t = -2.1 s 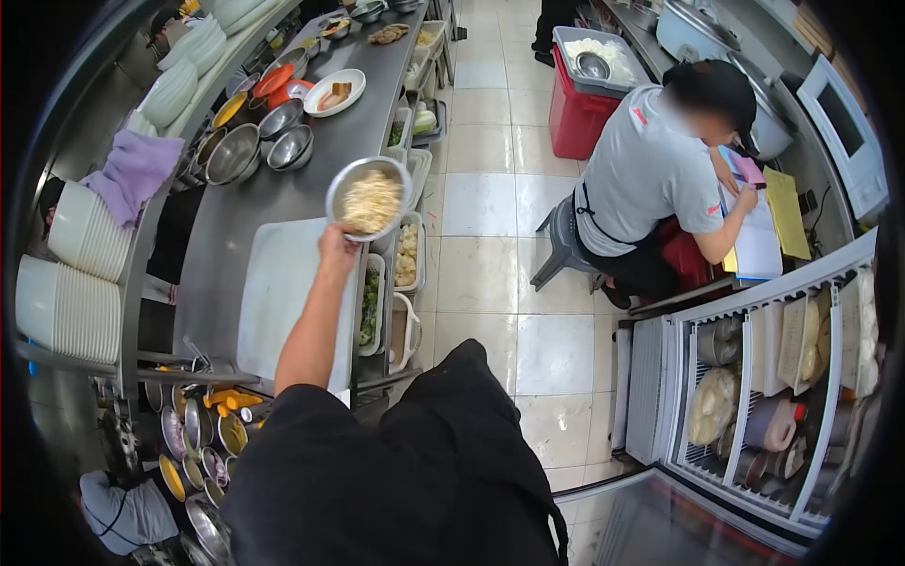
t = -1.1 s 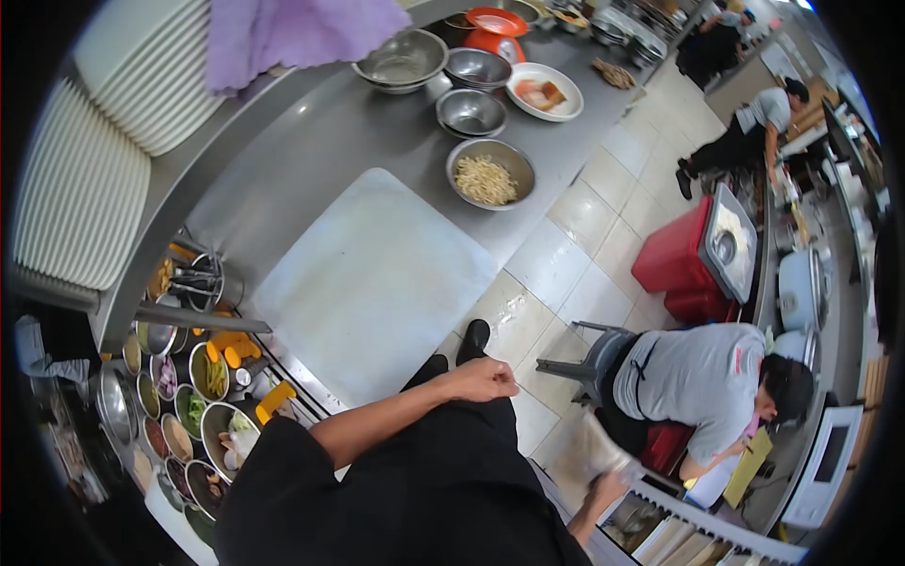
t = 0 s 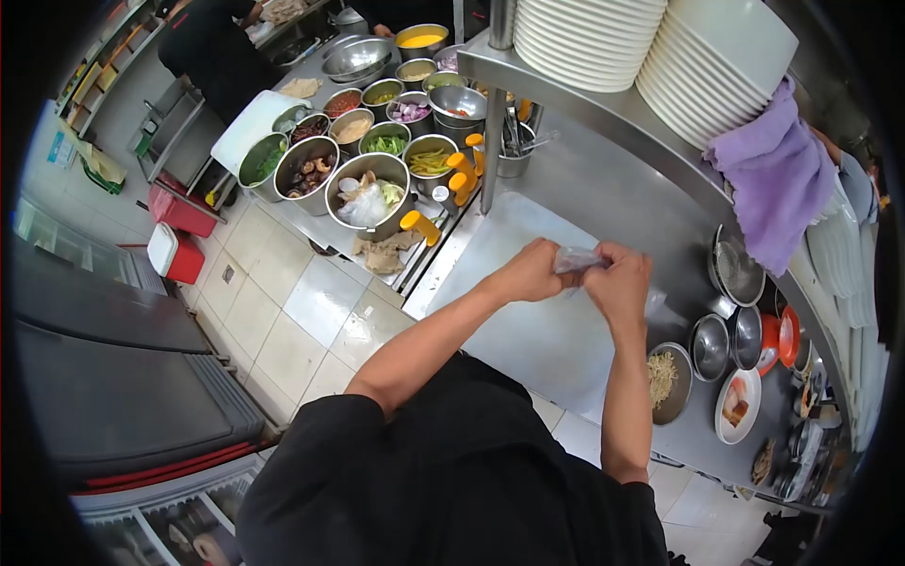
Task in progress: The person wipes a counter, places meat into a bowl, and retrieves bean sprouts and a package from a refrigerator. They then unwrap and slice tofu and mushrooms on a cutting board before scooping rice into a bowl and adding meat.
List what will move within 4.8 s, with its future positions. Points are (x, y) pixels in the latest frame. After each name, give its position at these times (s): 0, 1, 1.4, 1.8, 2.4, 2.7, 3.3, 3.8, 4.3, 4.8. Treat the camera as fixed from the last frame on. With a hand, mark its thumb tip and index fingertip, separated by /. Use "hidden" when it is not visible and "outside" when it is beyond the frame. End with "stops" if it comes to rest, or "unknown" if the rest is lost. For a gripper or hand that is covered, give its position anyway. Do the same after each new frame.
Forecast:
clear plastic bag: (580, 263) (373, 162) (371, 205) (373, 196) stops
stack of pale tofu sheets: (577, 280) (547, 274) (542, 308) stops
yellow-handled knife: (430, 235) (430, 235) (430, 235) (434, 234) (415, 266) (423, 299) (431, 304) (432, 305) (505, 294) (502, 312)
small steel bowl: (747, 337) (747, 337) (747, 337) (747, 337) (747, 337) (747, 337) (749, 330) (778, 339) (651, 234) (651, 237)
left hand: (577, 273)/(581, 266) (358, 165)/(364, 142) (381, 191)/(384, 177) (426, 225)/(422, 216) (340, 289)/(343, 274) (389, 344)/(394, 340) (408, 317)/(397, 354) (411, 318)/(399, 353) (469, 317)/(448, 346) (486, 321)/(457, 344)
right hand: (601, 265)/(599, 259) (522, 250)/(545, 233) (550, 285)/(575, 282) (576, 310)/(591, 302) (643, 315)/(657, 308) (724, 323)/(735, 321) (740, 332)/(741, 326) (790, 322)/(799, 335) (635, 241)/(644, 240) (531, 221)/(541, 202)

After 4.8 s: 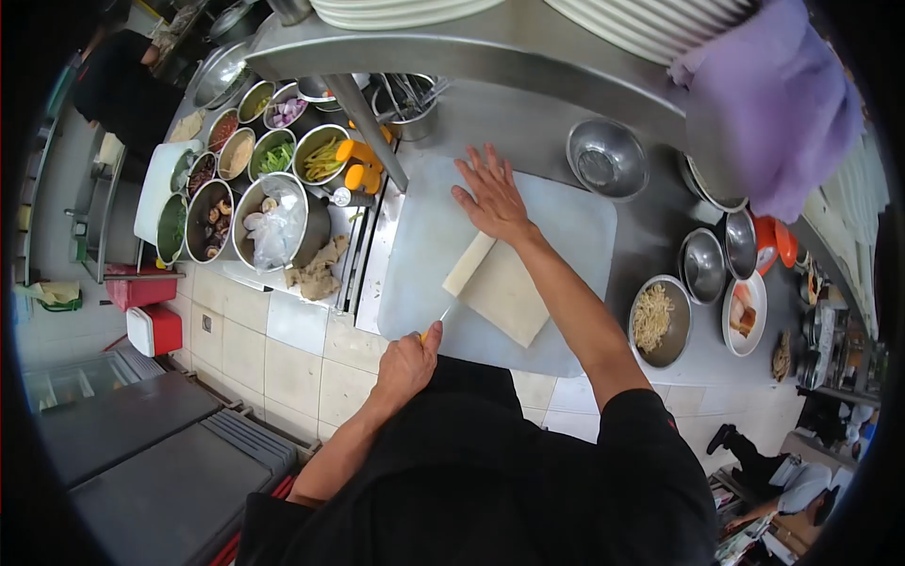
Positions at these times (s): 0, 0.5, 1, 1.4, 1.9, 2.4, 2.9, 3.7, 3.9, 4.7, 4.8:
stack of pale tofu sheets: (498, 289) (498, 289) (498, 289) (498, 289) (498, 289) (498, 289) (498, 289) (505, 281) (502, 277) (501, 265) (503, 264)
yellow-handled knife: (455, 301) (455, 296) (472, 310) (481, 313) (485, 311) (497, 329) (509, 338) (347, 339) (325, 339) (353, 240) (353, 240)
left hand: (438, 323)/(419, 351) (439, 320)/(416, 350) (458, 333)/(438, 360) (469, 341)/(449, 369) (478, 342)/(453, 366) (491, 358)/(471, 385) (501, 371)/(479, 396) (331, 380)/(339, 418) (298, 373)/(301, 416) (486, 267)/(468, 248) (487, 270)/(471, 248)
right hand: (455, 188)/(461, 159) (471, 171)/(479, 146) (478, 192)/(484, 161) (498, 186)/(509, 152) unknown

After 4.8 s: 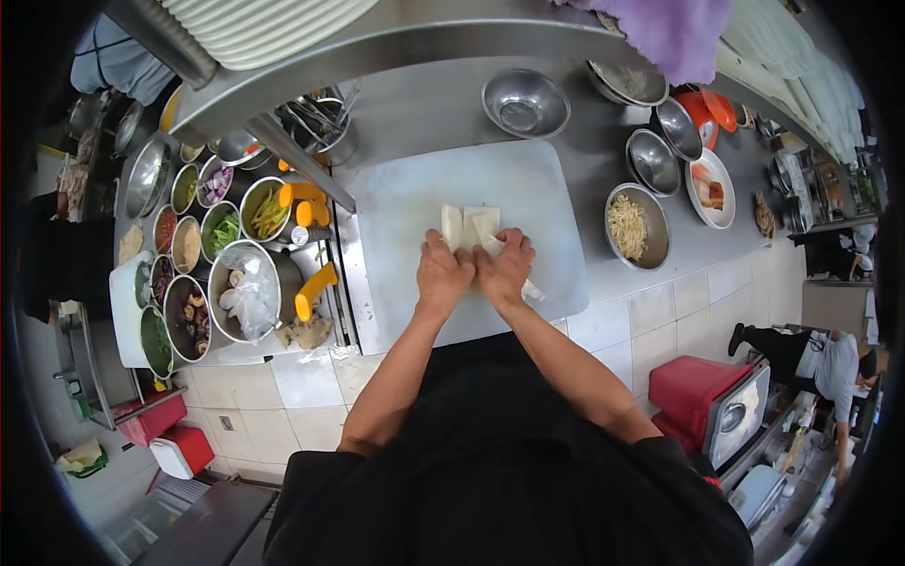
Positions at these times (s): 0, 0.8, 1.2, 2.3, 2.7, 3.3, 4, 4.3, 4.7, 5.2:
steel bowl of bean sprouts: (638, 225) (638, 225) (638, 225) (612, 220) (555, 160) stops
stack of pale tofu sheets: (471, 238) (466, 254) (487, 134) (443, 81) (428, 65) stops
yellow-handled knife: (328, 276) (328, 276) (328, 276) (328, 276) (328, 276) (305, 298) (326, 374) (347, 354) (376, 343) (406, 288)
handful of shiitake mushrooms: hidden hidden hidden hidden hidden hidden (199, 343) (199, 341) (170, 327) (468, 232)
left hand: (459, 248)/(436, 235) (474, 257)/(461, 238) (508, 98)/(498, 87) (423, 92)/(421, 95) (302, 281)/(281, 280) (295, 324)/(294, 327) (298, 418)/(301, 409) (314, 393)/(320, 385) (348, 384)/(351, 373) (386, 346)/(383, 347)
right hand: (482, 249)/(514, 231) (480, 241)/(492, 231) (518, 88)/(527, 86) (641, 232)/(638, 232) (581, 172)/(586, 167) (179, 314)/(171, 311) (207, 350)/(189, 345) (203, 343)/(193, 345) (154, 313)/(161, 327) (451, 233)/(444, 208)

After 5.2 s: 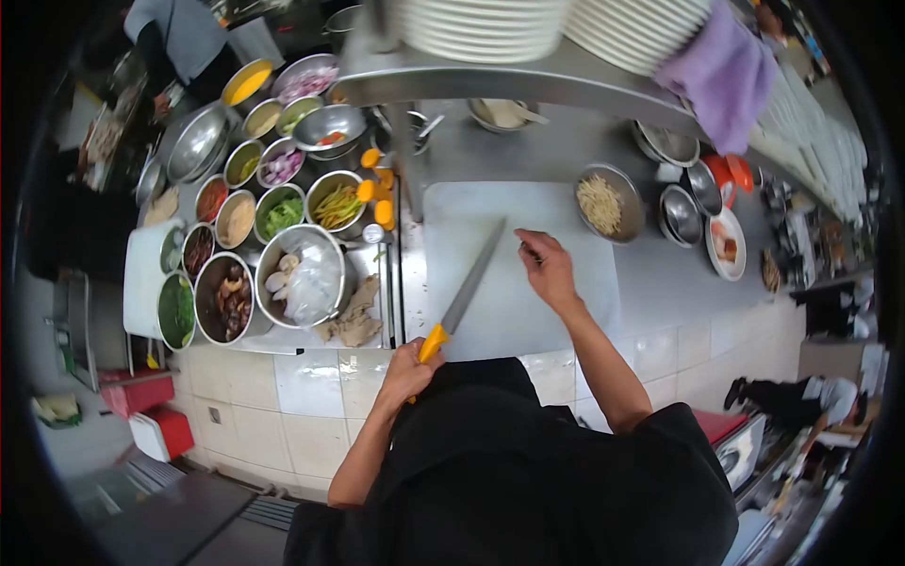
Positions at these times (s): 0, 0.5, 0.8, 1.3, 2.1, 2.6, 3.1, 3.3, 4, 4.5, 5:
yellow-handled knife: (461, 301) (473, 269) (493, 273) (493, 267) (497, 259) (497, 271) (505, 257) (501, 273) (500, 270) (505, 271) (509, 260)
handful of shiitake mushrooms: (533, 255) (510, 288) (506, 298) (506, 297) (507, 298) (508, 296) (532, 295) (528, 296) (506, 294) stops
left hand: (439, 352)/(434, 353) (467, 305)/(456, 329) (487, 303)/(466, 327) (489, 311)/(470, 326) (497, 296)/(477, 314) (499, 308)/(479, 329) (505, 303)/(489, 324) (499, 315)/(484, 335) (496, 311)/(478, 331) (502, 311)/(484, 327) (505, 303)/(487, 319)
right hand: (518, 254)/(516, 231) (513, 287)/(512, 272) (507, 300)/(507, 289) (507, 302)/(506, 289) (510, 301)/(509, 296) (511, 303)/(511, 298) (536, 303)/(541, 281) (532, 305)/(535, 284) (516, 301)/(515, 290) stops

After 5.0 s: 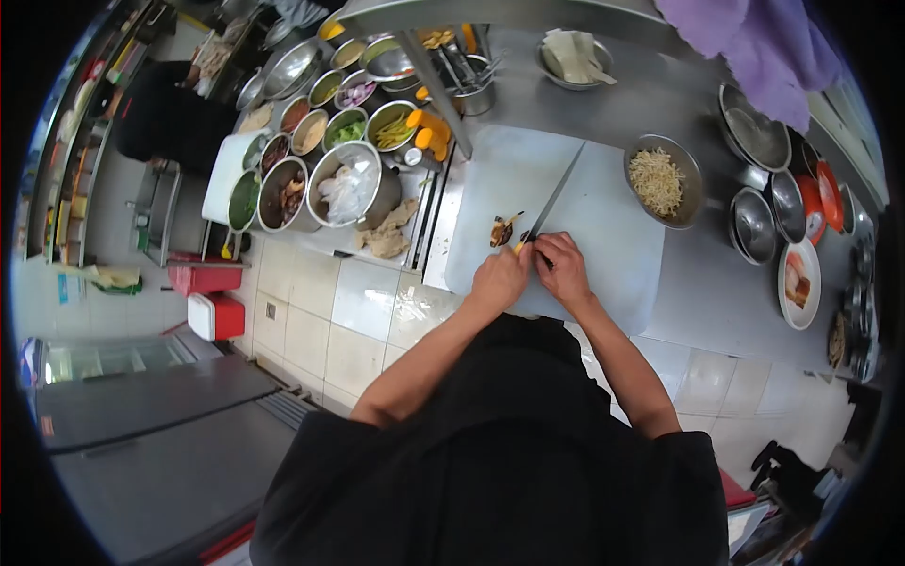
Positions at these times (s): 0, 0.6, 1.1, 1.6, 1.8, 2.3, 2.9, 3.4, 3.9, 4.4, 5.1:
yellow-handled knife: (546, 212) (539, 215) (545, 249) (514, 302) (499, 322) (550, 251) (535, 233) (548, 240) (556, 241) (565, 231) (567, 238)
handful of shiitake mushrooms: (526, 238) (545, 253) (564, 255) (509, 259) (546, 265) (540, 269) (541, 267) (543, 262) (546, 262) stops
left hand: (523, 249)/(505, 264) (530, 233)/(518, 251) (540, 268)/(541, 273) (521, 320)/(524, 312) (488, 341)/(500, 341) (532, 285)/(520, 296) (524, 253)/(510, 267) (529, 272)/(510, 290) (539, 276)/(520, 293) (550, 270)/(529, 286) (556, 268)/(536, 284)
right hand: (538, 250)/(538, 243) (538, 257)/(541, 241) (560, 257)/(561, 236) (545, 274)/(549, 255) (553, 264)/(554, 249) (557, 280)/(559, 270) (556, 273)/(557, 263) (559, 272)/(561, 262) (563, 273)/(563, 264) (563, 275)/(563, 267) (567, 277)/(567, 271)

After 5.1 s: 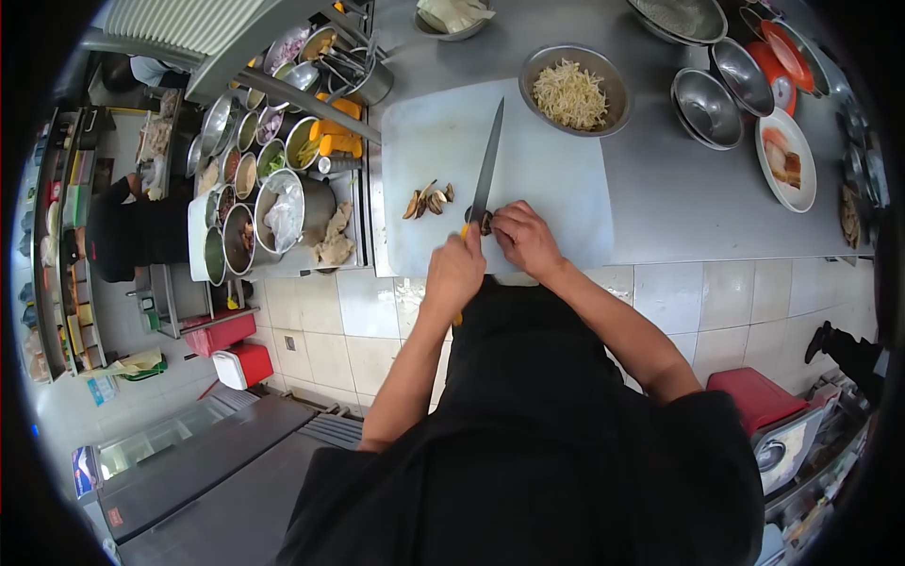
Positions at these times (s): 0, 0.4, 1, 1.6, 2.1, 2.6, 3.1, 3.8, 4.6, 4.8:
steel bowl of bean sprouts: (575, 91) (575, 91) (575, 91) (575, 91) (575, 91) (574, 91) (569, 90) (553, 49) (494, 9) (494, 9)
yellow-handled knife: (484, 188) (449, 174) (419, 201) (427, 220) (461, 129) (343, 241) (325, 305) (345, 247) hidden hidden
handful of shiitake mushrooms: (481, 219) (467, 221) (419, 203) (379, 183) (549, 93) (549, 2) stops
left hand: (479, 223)/(470, 245) (443, 207)/(442, 227) (408, 235)/(418, 258) (405, 244)/(417, 279) (440, 153)/(440, 194) (333, 276)/(348, 307) (313, 323)/(320, 355) (321, 257)/(319, 264) (570, 214)/(557, 199) (707, 260)/(695, 238)
right hand: (501, 227)/(497, 221) (495, 226)/(491, 214) (474, 196)/(472, 179) (429, 169)/(431, 160) (576, 64)/(575, 55) (581, 64)/(581, 57) (590, 81)/(585, 72) (580, 74)/(575, 86) (632, 209)/(633, 215) (718, 293)/(719, 290)

